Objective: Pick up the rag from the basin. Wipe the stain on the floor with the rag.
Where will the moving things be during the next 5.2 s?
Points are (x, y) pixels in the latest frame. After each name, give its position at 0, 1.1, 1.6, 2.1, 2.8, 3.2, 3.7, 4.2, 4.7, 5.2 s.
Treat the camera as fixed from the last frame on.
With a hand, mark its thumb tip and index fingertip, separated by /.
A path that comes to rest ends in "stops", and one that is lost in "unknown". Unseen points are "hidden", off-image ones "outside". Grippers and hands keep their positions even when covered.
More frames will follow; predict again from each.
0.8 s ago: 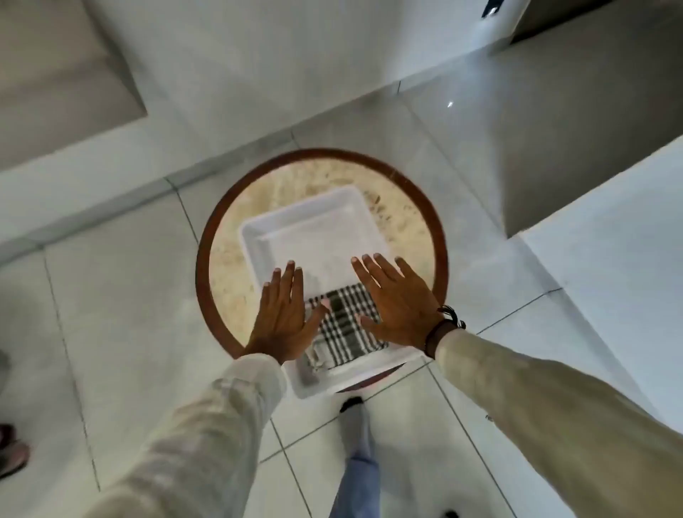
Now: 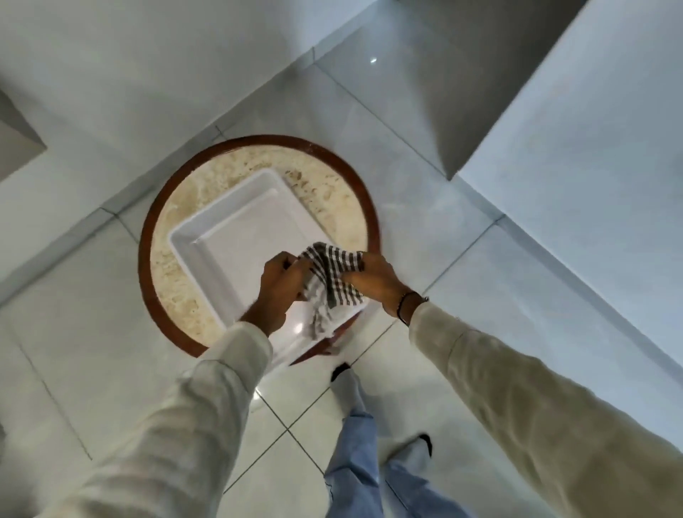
black and white checkered rag: (332, 280) (495, 357) (491, 364) (477, 359) (484, 340) (464, 341) (459, 346) (467, 330) (496, 344) (490, 361)
left hand: (305, 266)/(302, 272) (442, 333)/(445, 316) (435, 331)/(438, 314) (435, 331)/(438, 313) (424, 324)/(424, 307) (418, 322)/(417, 304) stops
right hand: (342, 280)/(342, 275) (492, 362)/(498, 358) (467, 362)/(484, 353) (454, 360)/(468, 347) (467, 338)/(477, 327) (446, 343)/(454, 329) (441, 350)/(449, 336) (450, 331)/(459, 318) (479, 341)/(492, 331) (480, 361)/(487, 358)

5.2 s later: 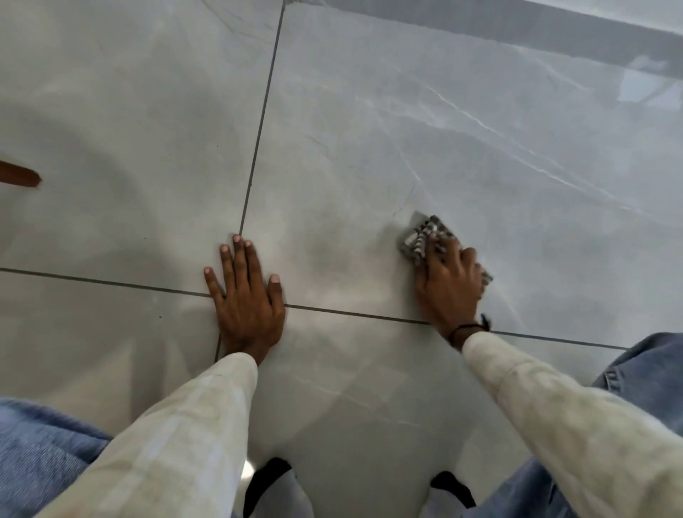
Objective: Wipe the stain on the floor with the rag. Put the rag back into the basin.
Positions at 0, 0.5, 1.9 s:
black and white checkered rag: (440, 248) (320, 279) hidden
left hand: (270, 276)/(240, 245) (294, 253)/(300, 256) unknown
right hand: (424, 263)/(432, 246) (323, 254)/(321, 266) unknown

